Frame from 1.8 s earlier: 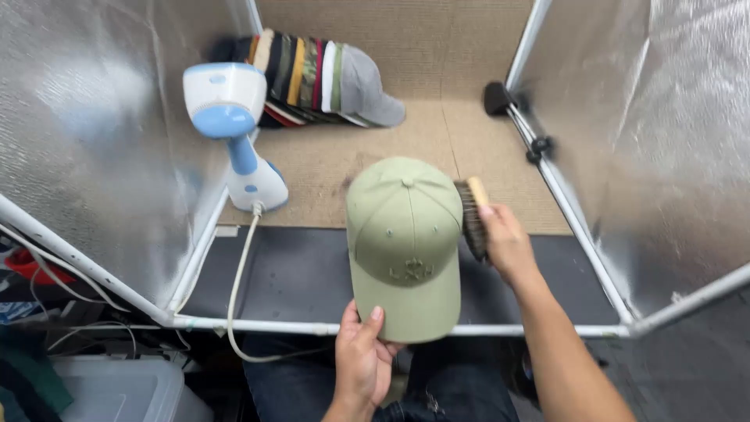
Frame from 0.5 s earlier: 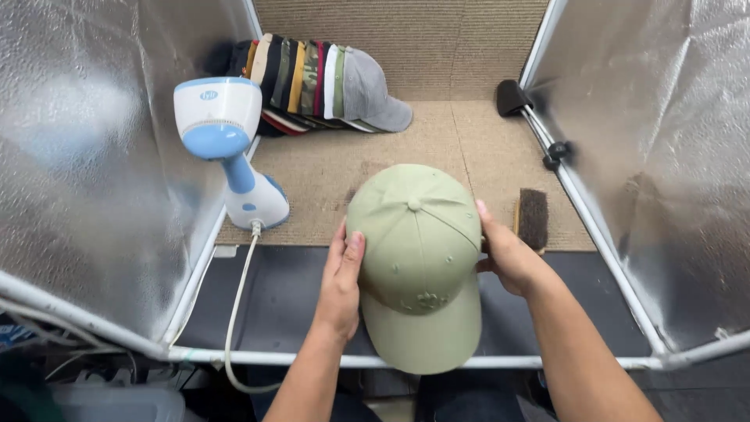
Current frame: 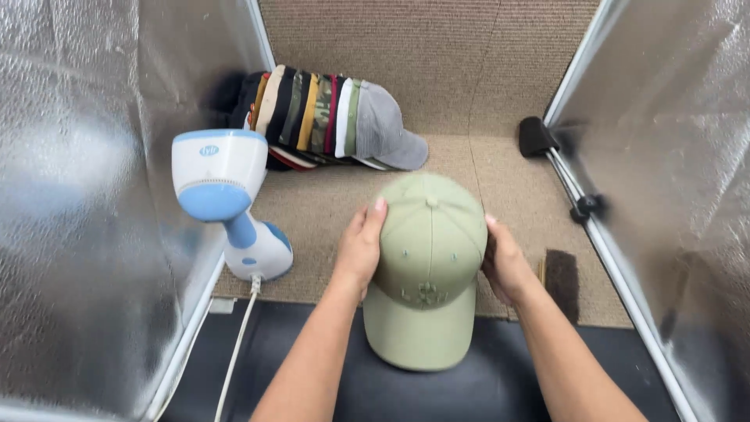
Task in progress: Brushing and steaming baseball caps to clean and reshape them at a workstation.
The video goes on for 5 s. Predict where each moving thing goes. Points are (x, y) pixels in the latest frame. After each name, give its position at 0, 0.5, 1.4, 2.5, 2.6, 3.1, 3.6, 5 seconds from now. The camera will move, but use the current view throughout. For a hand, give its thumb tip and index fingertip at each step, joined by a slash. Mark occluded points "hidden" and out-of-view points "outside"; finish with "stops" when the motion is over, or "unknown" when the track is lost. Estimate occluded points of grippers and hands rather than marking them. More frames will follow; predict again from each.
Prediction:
light green baseball cap: (425, 265) (430, 258) (425, 257) (420, 234) (418, 235) stops
white and blue handheld steamer: (233, 215) (233, 215) (239, 209) (346, 123) (355, 123) (403, 115) (348, 113) (321, 128)
left hand: (386, 195)/(377, 201) (375, 208)/(368, 197) (257, 209)/(217, 195) (365, 152)/(362, 149) (369, 146)/(369, 147) (443, 148)/(439, 133) (391, 144)/(389, 127) (332, 148)/(333, 154)
right hand: (485, 206)/(460, 204) (464, 193)/(453, 174) (458, 193)/(452, 174) (425, 241)/(439, 201) (424, 244)/(436, 205) (425, 242)/(435, 207) stops

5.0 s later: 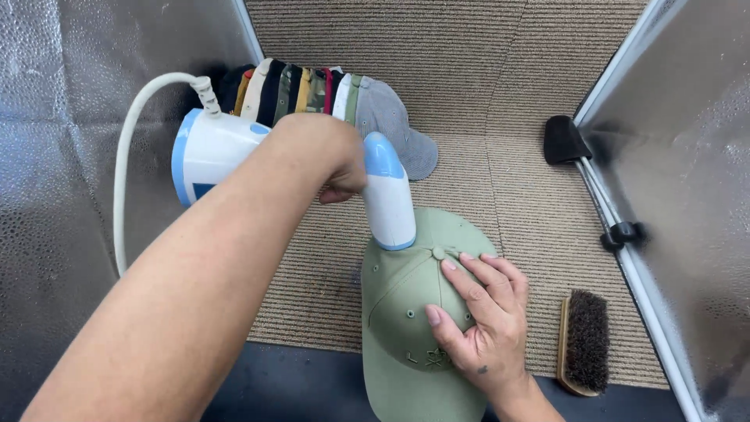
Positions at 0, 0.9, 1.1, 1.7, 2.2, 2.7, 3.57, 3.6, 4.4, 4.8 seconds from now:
light green baseball cap: (423, 312) (433, 337) (418, 318) (419, 315) (424, 317) stops
white and blue handheld steamer: (305, 170) (426, 141) (383, 145) (268, 268) (300, 263) (291, 355) (284, 334) (282, 333) (361, 171) (344, 170)
left hand: (318, 195)/(322, 195) (474, 172)/(464, 150) (437, 185)/(435, 164) (294, 281)/(285, 255) (333, 264)/(309, 229) (327, 337)/(322, 324) (321, 319)/(319, 307) (321, 320)/(318, 308) (395, 195)/(399, 185) (366, 192)/(374, 183)
right hand: (430, 308)/(448, 268) (435, 306)/(450, 269) (432, 306)/(447, 267) (433, 253)/(441, 226) (429, 235)/(435, 228) (433, 236)/(426, 221) (435, 231)/(420, 229) (435, 231)/(420, 230) (423, 280)/(492, 207) (423, 279)/(497, 200)

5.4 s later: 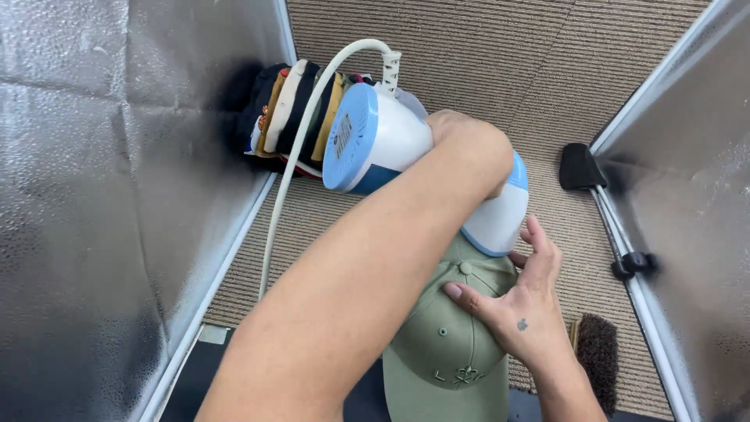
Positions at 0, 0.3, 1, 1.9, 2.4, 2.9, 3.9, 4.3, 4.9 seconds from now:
light green baseball cap: (450, 331) (449, 328) (456, 332) (463, 325) (453, 340) (457, 335) (470, 315) (460, 318) (466, 325)
white and blue handheld steamer: (422, 158) (340, 178) (315, 374) (357, 421) (339, 286) (360, 280) (344, 342) (358, 376) (290, 354)
left hand: (475, 194)/(463, 187) (357, 203)/(363, 193) (339, 395)/(310, 338) outside/(356, 373) (361, 283)/(315, 228) (379, 261)/(392, 255) (353, 314)/(386, 315) (375, 346)/(373, 321) (309, 378)/(280, 313)
right hand: (453, 289)/(532, 216) (454, 284)/(532, 216) (451, 262)/(470, 242) (466, 235)/(451, 223) (516, 248)/(518, 225) outside/(508, 376) (530, 350)/(556, 301) (510, 292)/(513, 249) (480, 256)/(452, 243)

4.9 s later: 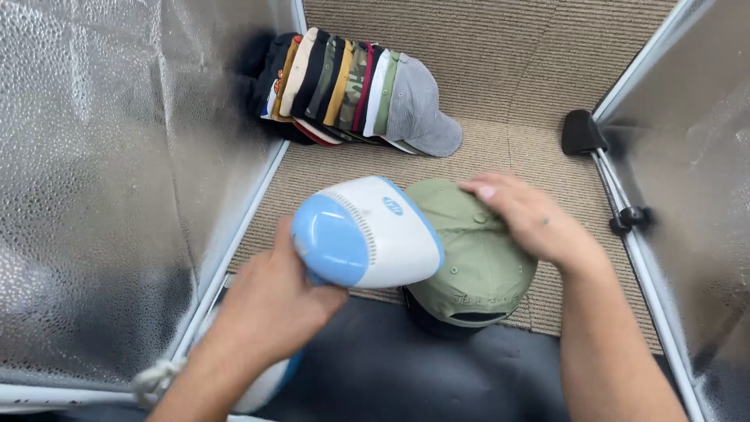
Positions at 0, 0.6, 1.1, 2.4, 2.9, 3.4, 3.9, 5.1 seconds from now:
light green baseball cap: (471, 254) (492, 269) (454, 201) (481, 261) (479, 259) (486, 256) (471, 251) (462, 248)
white and blue handheld steamer: (316, 272) (348, 239) (412, 249) (335, 221) (330, 219) (341, 222) (321, 284) (391, 361)
left hand: (333, 289)/(306, 240) (396, 227)/(389, 213) (484, 261)/(500, 241) (385, 223)/(400, 194) (364, 225)/(388, 196) (389, 233)/(407, 207) (348, 279)/(345, 252) (406, 344)/(403, 348)
right hand: (484, 189)/(458, 184) (468, 192)/(447, 191) (477, 195)/(455, 183) (468, 195)/(453, 186) (465, 240)/(459, 191) (473, 221)/(464, 186) (481, 201)/(457, 189) (460, 190)/(453, 184)

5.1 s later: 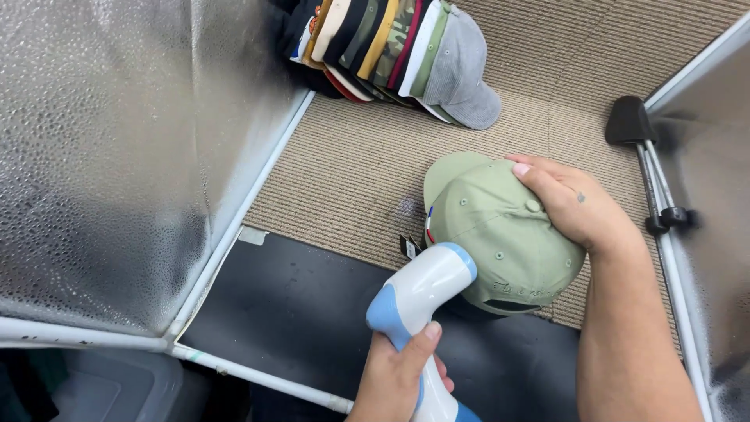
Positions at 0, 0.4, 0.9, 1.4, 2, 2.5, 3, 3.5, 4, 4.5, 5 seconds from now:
light green baseball cap: (506, 232) (506, 232) (512, 230) (513, 231) (524, 247) (511, 228) (500, 229) (503, 228) (550, 233) (519, 178) (511, 183)
white and blue handheld steamer: (414, 340) (424, 338) (411, 324) (364, 247) (394, 193) (361, 213) (355, 206) (354, 208) (427, 246) (524, 247) (488, 251)
left hand: (435, 325)/(426, 327) (443, 343)/(430, 342) (426, 325)/(409, 317) (405, 251)/(385, 223) (433, 189)/(426, 162) (385, 217)/(386, 203) (395, 203)/(384, 207) (397, 204)/(389, 194) (463, 251)/(486, 217) (580, 264)/(583, 235) (550, 273)/(560, 239)
right hand: (518, 169)/(504, 160) (521, 169)/(503, 164) (518, 169)/(505, 160) (519, 166)/(502, 156) (514, 171)/(502, 158) (521, 168)/(505, 158) (516, 167)/(503, 158) (517, 163)/(502, 157) (538, 163)/(507, 156) (535, 173)/(506, 157) (537, 169)/(506, 158)

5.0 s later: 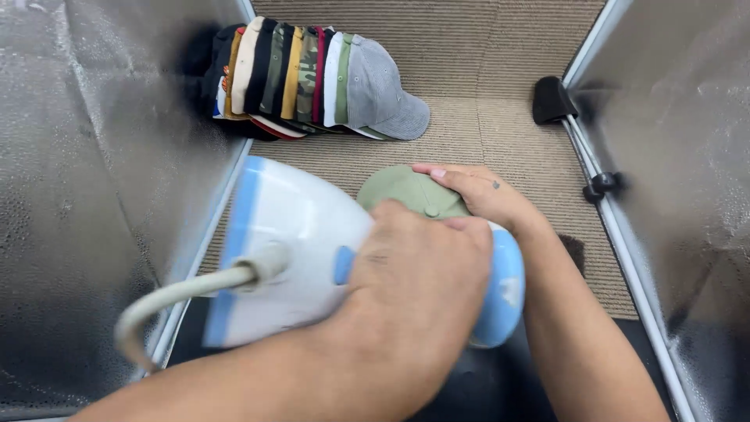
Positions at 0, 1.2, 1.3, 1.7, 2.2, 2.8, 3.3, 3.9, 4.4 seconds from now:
light green baseball cap: (410, 192) (419, 240) (421, 241) (420, 239) (423, 237) (422, 240) (413, 237) (414, 233) (418, 231)
white and blue handheld steamer: (363, 267) (217, 291) (208, 242) (185, 179) (192, 186) (183, 188) stops
wooden bristle brush: (563, 247) (563, 247) (563, 247) (563, 247) (563, 247) (555, 286) (562, 285) (533, 222) (383, 357)
left hand: (444, 271)/(451, 237) (252, 280)/(215, 258) (240, 230)/(188, 216) (205, 171)/(145, 170) (221, 179)/(179, 189) (429, 327)/(369, 290) (399, 310)/(363, 282) (398, 306)/(372, 290) (401, 308)/(376, 294)
right hand: (435, 174)/(414, 168) (431, 171)/(416, 167) (435, 171)/(420, 167) (435, 173)/(419, 168) (444, 166)/(428, 169) (533, 301)/(574, 277) (545, 299)/(579, 277) (578, 216)/(528, 197) (400, 392)/(365, 355)

